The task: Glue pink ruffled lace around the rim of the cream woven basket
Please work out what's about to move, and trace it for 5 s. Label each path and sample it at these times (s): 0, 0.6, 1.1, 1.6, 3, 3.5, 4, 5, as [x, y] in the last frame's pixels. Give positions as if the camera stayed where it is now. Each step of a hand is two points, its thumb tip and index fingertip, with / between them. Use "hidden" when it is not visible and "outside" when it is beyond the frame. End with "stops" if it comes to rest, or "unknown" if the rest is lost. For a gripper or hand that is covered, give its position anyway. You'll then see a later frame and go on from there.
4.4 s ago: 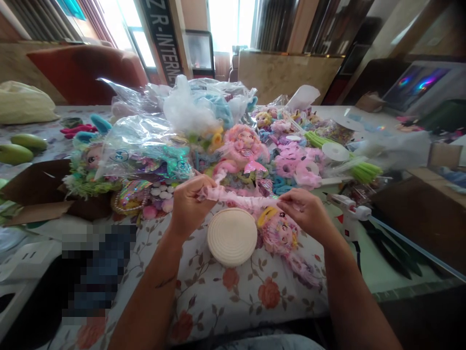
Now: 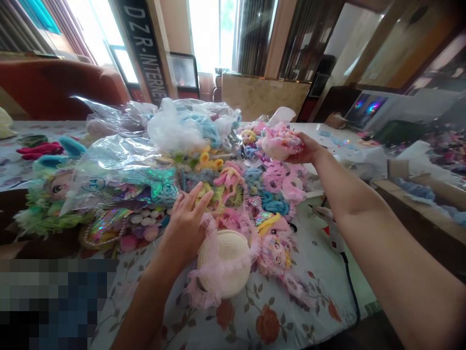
pink ruffled lace strip: [217, 269] [217, 269] [217, 269] [215, 273] hidden [260, 321] [264, 318] [263, 260]
basket decorated with pink mermaid doll: [280, 142] [290, 158] [285, 161] stops
pink plush doll with yellow ears: [276, 248] [276, 248] [276, 248] [276, 248] [272, 243] [276, 243] [274, 242] [265, 218]
left hand: [197, 218]/[211, 194] [203, 215]/[210, 196] [196, 219]/[208, 200] [193, 222]/[207, 217] unknown
right hand: [289, 132]/[285, 144] [302, 143]/[298, 148] [294, 145]/[292, 147] [282, 144]/[275, 137] [272, 268]/[267, 240] [277, 266]/[270, 241] [275, 262]/[271, 236] [273, 222]/[267, 203]

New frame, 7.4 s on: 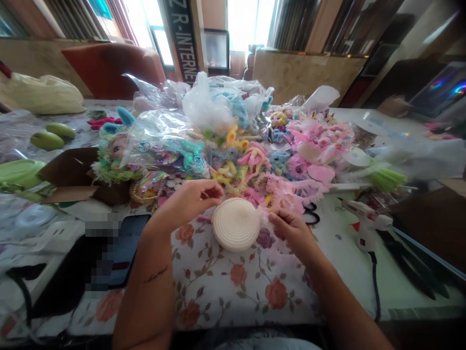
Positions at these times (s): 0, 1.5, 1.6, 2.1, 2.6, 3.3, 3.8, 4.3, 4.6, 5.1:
cream woven basket: [236, 224] [236, 224] [236, 224] [236, 224] [236, 224] [240, 222] [234, 218] [250, 226] [251, 227] [250, 220]
pink ruffled lace strip: [268, 220] [270, 228] [270, 229] [270, 230] [269, 232] [271, 233] [290, 214] [285, 251] [281, 256] [278, 253]
left hand: [222, 204]/[222, 202] [213, 195]/[223, 189] [217, 194]/[220, 193] [228, 185]/[230, 188] [249, 189]/[246, 194] [244, 245]/[238, 210] [207, 211]/[231, 202] [229, 213]/[239, 209] [229, 211]/[240, 204] [232, 208]/[241, 205]
right hand: [267, 213]/[270, 225] [272, 215]/[270, 226] [271, 216]/[270, 227] [271, 215]/[270, 226] [268, 218]/[268, 229] [268, 218]/[266, 227] [281, 214]/[280, 215] [278, 218]/[258, 213] [271, 217]/[258, 214] [268, 221]/[259, 212]

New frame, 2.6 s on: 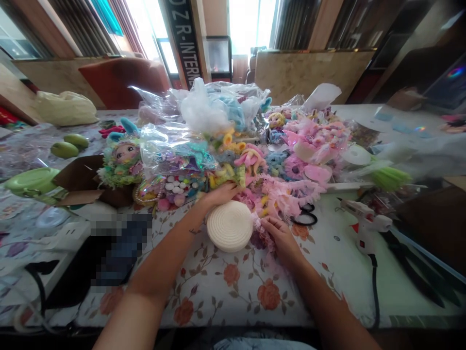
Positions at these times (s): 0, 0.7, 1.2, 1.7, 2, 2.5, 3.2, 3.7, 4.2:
cream woven basket: [230, 226] [234, 223] [227, 219] [242, 228] [243, 227] [243, 221] [236, 229] [225, 226] [230, 225]
pink ruffled lace strip: [262, 233] [264, 234] [283, 215] [276, 252] [272, 257] [270, 254] [266, 228] [268, 242] [265, 230]
left hand: [244, 190]/[241, 196] [238, 246]/[233, 211] [201, 212]/[226, 204] [223, 214]/[235, 210] [221, 213]/[235, 206] [226, 209]/[237, 206] [242, 248]/[223, 204] [218, 223]/[223, 207] [220, 220]/[221, 203]
right hand: [260, 219]/[262, 230] [262, 219]/[260, 228] [273, 215]/[273, 216] [269, 219]/[252, 214] [263, 218]/[251, 215] [260, 222]/[253, 213] [252, 236]/[252, 221] [266, 223]/[261, 218] [254, 226]/[253, 230]

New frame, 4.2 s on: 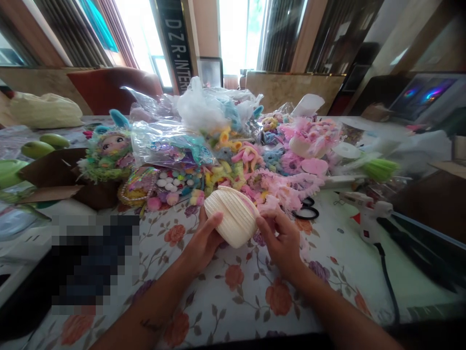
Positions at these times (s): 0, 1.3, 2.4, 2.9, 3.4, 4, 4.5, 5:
cream woven basket: [232, 216] [248, 203] [244, 223] [241, 218] [244, 213] [243, 211] [232, 204] [231, 203]
pink ruffled lace strip: [270, 219] [269, 219] [279, 218] [274, 229] [267, 239] [263, 239] [277, 216] [273, 237]
left hand: [221, 210]/[221, 196] [233, 231]/[222, 199] [227, 219]/[224, 202] [228, 216]/[218, 197] [227, 214]/[228, 198] [241, 230]/[228, 202] [230, 223]/[215, 197] [227, 222]/[216, 198]
right hand: [258, 215]/[257, 221] [264, 217]/[261, 193] [256, 211]/[249, 200] [258, 209]/[253, 197] [264, 205]/[256, 197] [263, 205]/[256, 200] [288, 192]/[288, 184] [257, 216]/[263, 190]

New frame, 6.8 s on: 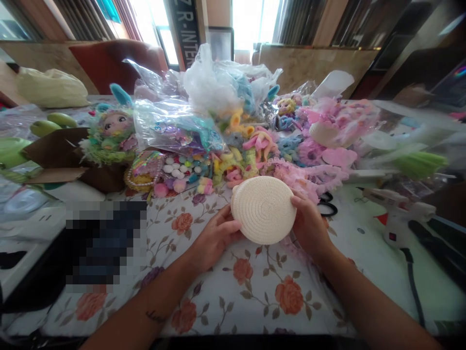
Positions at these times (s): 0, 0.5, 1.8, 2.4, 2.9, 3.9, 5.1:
cream woven basket: [264, 210] [262, 216] [248, 195] [252, 201] [252, 202] [239, 192] [227, 187]
left hand: [242, 221]/[247, 195] [233, 210]/[243, 200] [237, 215]/[233, 193] [245, 227]/[235, 193] [250, 234]/[232, 189] [235, 219]/[226, 188] [230, 209]/[219, 183]
right hand: [290, 196]/[278, 187] [286, 199]/[277, 188] [266, 209]/[263, 191] [268, 211]/[270, 187] [270, 210]/[268, 188] [274, 202]/[269, 194] [387, 229]/[397, 238]

